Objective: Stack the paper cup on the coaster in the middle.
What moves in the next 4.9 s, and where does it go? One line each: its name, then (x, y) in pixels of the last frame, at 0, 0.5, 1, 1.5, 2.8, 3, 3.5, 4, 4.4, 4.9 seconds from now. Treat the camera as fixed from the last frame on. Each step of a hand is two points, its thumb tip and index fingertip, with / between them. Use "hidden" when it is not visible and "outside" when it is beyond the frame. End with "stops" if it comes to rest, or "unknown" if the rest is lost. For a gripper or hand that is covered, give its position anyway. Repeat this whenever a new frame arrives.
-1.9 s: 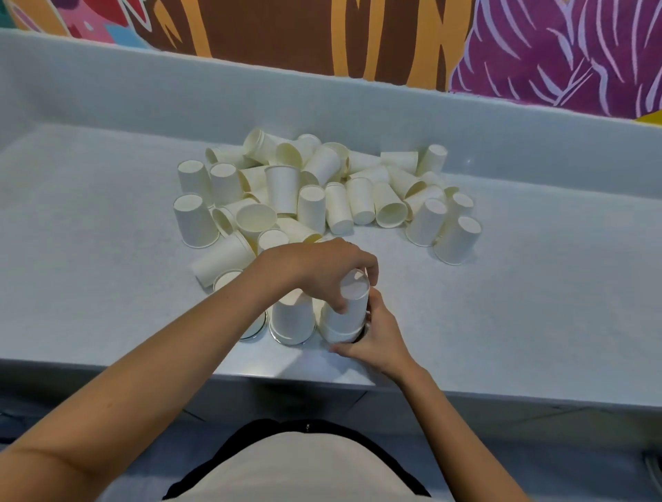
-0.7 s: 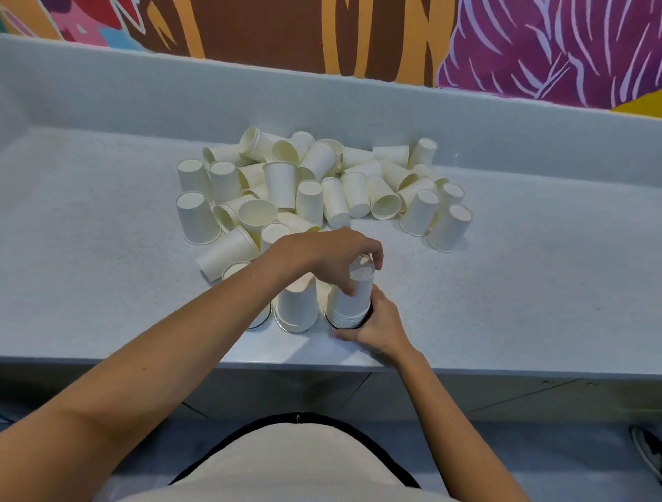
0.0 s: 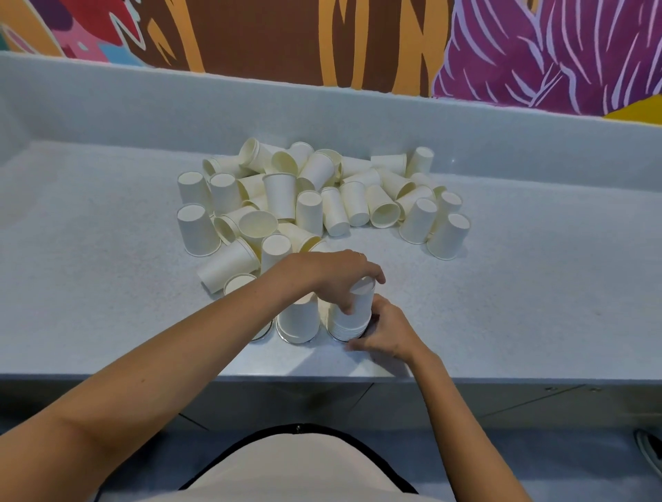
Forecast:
white paper cup: (418, 220) (418, 220) (410, 218) (379, 248) (379, 248) (377, 250) (395, 188) (371, 218) (370, 218) (370, 210)
white paper cup: (449, 236) (449, 236) (449, 236) (449, 236) (367, 222) (366, 225) (361, 236) hidden hidden hidden
white paper cup: (415, 198) (415, 198) (415, 198) (415, 198) (415, 198) (415, 198) (412, 202) (409, 206) (407, 208) (410, 231)
white paper cup: (446, 206) (446, 206) hidden hidden hidden hidden hidden hidden hidden (431, 196)
left hand: (353, 309)/(384, 274) (375, 221)/(377, 206) (384, 214)/(388, 205) (375, 220)/(393, 201) (371, 232)/(377, 195) (367, 226)/(387, 199) (355, 234)/(369, 198) (358, 231)/(376, 194) (371, 235)/(383, 213) (370, 233)/(381, 209)
right hand: (346, 347)/(355, 301) (397, 256)/(407, 242) (413, 225)/(443, 205) (405, 246)/(410, 219) (390, 211)/(404, 200) (371, 256)/(384, 234) (387, 192)/(403, 168) (399, 197)/(403, 185) (399, 190)/(420, 182) (415, 204)/(444, 204)

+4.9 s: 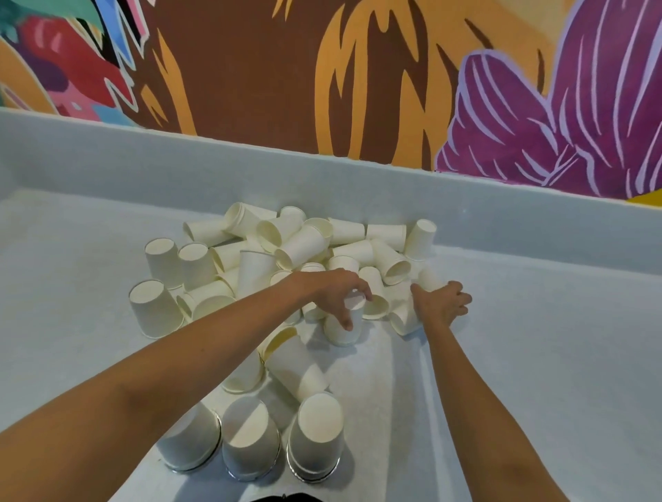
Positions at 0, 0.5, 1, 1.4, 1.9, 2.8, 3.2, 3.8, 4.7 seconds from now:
white paper cup: (407, 315) (409, 324) (395, 271) (391, 273) (373, 269) (341, 320) stops
white paper cup: (430, 279) (435, 298) (419, 305) (407, 296) hidden hidden hidden hidden hidden
white paper cup: (387, 235) (387, 235) (387, 235) (387, 235) (387, 235) (387, 235) (387, 235) (376, 232) (358, 196)
left hand: (354, 327)/(371, 295) (399, 343)/(402, 307) (392, 272)/(387, 251) (395, 246)/(388, 230) (394, 263)/(400, 239) (343, 321)/(357, 297) (352, 238)/(348, 226) (341, 234)/(339, 223) (368, 187)/(342, 195)
right hand: (412, 286)/(446, 289) (421, 299)/(439, 318) (415, 287)/(410, 289) (417, 251)/(396, 255) (351, 288)/(374, 256) (344, 352)/(345, 318) (396, 252)/(401, 245) (392, 229)/(390, 239) (396, 207)/(395, 207)

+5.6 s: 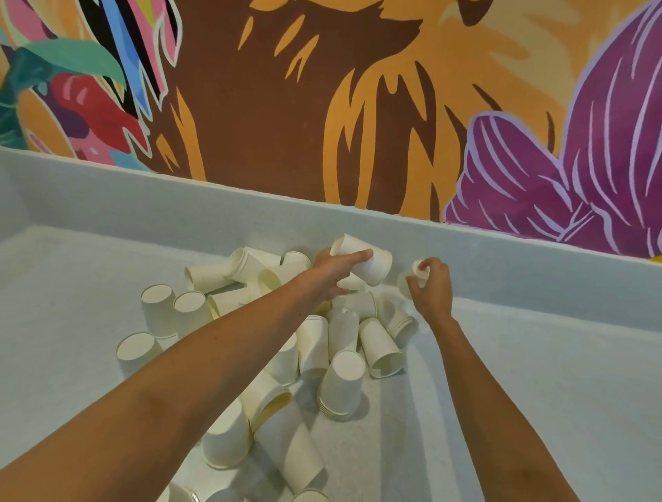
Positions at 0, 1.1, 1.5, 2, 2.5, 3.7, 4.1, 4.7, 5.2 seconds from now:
white paper cup: (363, 259) (344, 249) (337, 253) (357, 259) (366, 332) (362, 363) (322, 352) (128, 436) (154, 442)
white paper cup: (416, 277) (374, 274) (371, 272) (365, 289) hidden hidden hidden hidden hidden
left hand: (372, 253)/(345, 251) (360, 232)/(354, 257) (351, 236)/(345, 255) (378, 243)/(357, 248) (387, 333)/(397, 297) (373, 358)/(371, 308) (323, 344)/(332, 290) (132, 424)/(161, 327) outside/(143, 455)
right hand: (409, 278)/(421, 267) (363, 278)/(378, 254) (381, 255)/(387, 244) (342, 291)/(367, 252) (332, 355)/(369, 321) (326, 396)/(362, 356) (282, 407)/(336, 338) (63, 501)/(171, 409) outside/(183, 434)

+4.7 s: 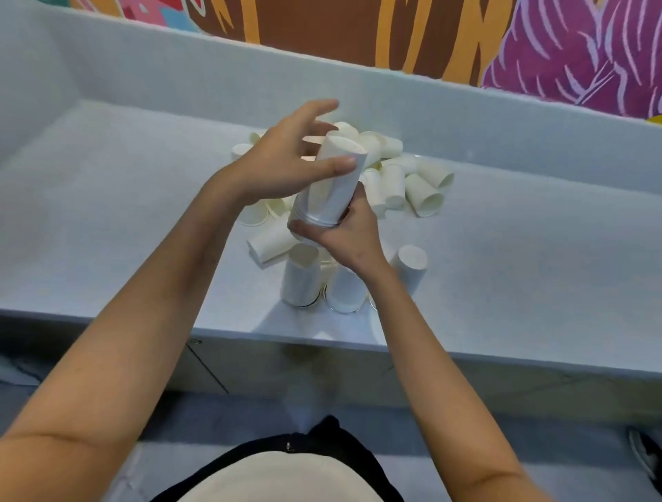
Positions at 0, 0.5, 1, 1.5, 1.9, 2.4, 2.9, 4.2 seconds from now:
white paper cup: (331, 180) (318, 209) (301, 216) (290, 253) (282, 260) (275, 255) (277, 250) (280, 252)
white paper cup: (271, 241) (271, 241) (271, 241) (271, 241) (271, 241) (271, 241) (271, 241) (281, 226)
white paper cup: (332, 233) (332, 233) (332, 233) (332, 233) (332, 233) (332, 233) (332, 233) (329, 213)
left hand: (354, 154)/(343, 112) (309, 311)/(288, 240) (315, 305)/(286, 259) (298, 308)/(283, 272) (298, 309)/(280, 268) (292, 302)/(282, 261) (273, 304)/(273, 265) (270, 237)/(266, 209)
right hand: (291, 223)/(333, 184) (278, 240)/(332, 208) (267, 252)/(318, 218) (262, 289)/(302, 247) (261, 263)/(291, 228) (266, 270)/(286, 220) (265, 247)/(284, 221) (323, 204)/(335, 172)

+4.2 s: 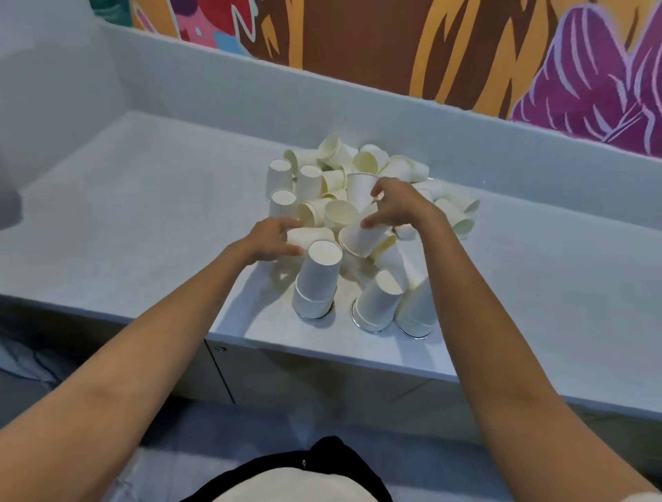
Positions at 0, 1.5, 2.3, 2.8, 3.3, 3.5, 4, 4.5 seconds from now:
white paper cup: (309, 240) (343, 185) (364, 166) (387, 177) (419, 203) (431, 224) (453, 229) (398, 251)
white paper cup: (363, 232) (390, 192) (411, 181) (415, 186) hidden hidden hidden hidden
left hand: (304, 251)/(300, 224) (329, 172)/(326, 182) (358, 144)/(344, 155) (377, 158)/(371, 163) (439, 181)/(447, 159) (461, 179)/(458, 181) (391, 309)/(403, 274) (371, 226)/(399, 210)
right hand: (360, 223)/(371, 192) (392, 166)/(390, 177) (404, 177)/(408, 185) (416, 156)/(404, 176) (394, 230)/(416, 203) (394, 241)/(435, 220) (418, 249)/(463, 231) (369, 274)/(413, 247)

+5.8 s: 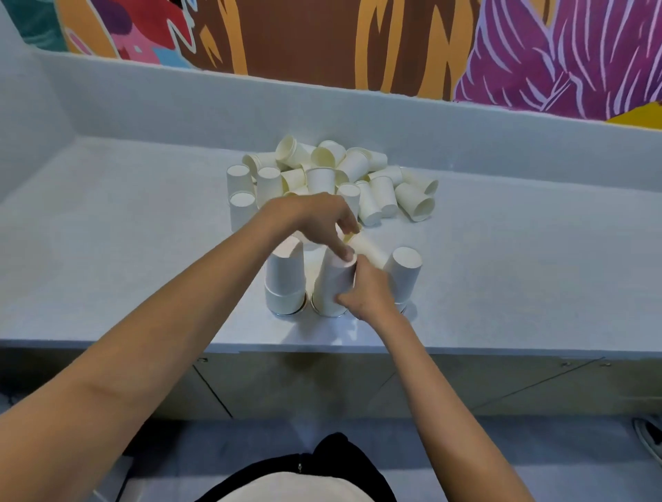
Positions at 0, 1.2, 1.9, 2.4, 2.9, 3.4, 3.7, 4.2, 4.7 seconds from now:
white paper cup: (335, 275) (323, 293) hidden hidden hidden hidden hidden hidden hidden
white paper cup: hidden (338, 144) (338, 144) (339, 151) (330, 99) (322, 107) (319, 111) (326, 97) (331, 93)
white paper cup: (376, 160) hidden (366, 157) (361, 137) (333, 143) (335, 147) (349, 135) (360, 122) (365, 114)
left hand: (354, 256)/(357, 230) (326, 142)/(322, 137) (339, 141)/(334, 136) (342, 130)/(339, 135) (316, 102)/(312, 108) (309, 111)/(306, 115) (304, 112)/(299, 110) (340, 119)/(336, 100) (351, 115)/(342, 110)
right hand: (338, 294)/(348, 266) (372, 153)/(378, 149) (361, 166)/(368, 162) (367, 142)/(373, 128) (358, 125)/(355, 129) (341, 151)/(340, 151) (358, 125)/(352, 128) (355, 110)/(351, 112) (359, 98)/(353, 97)

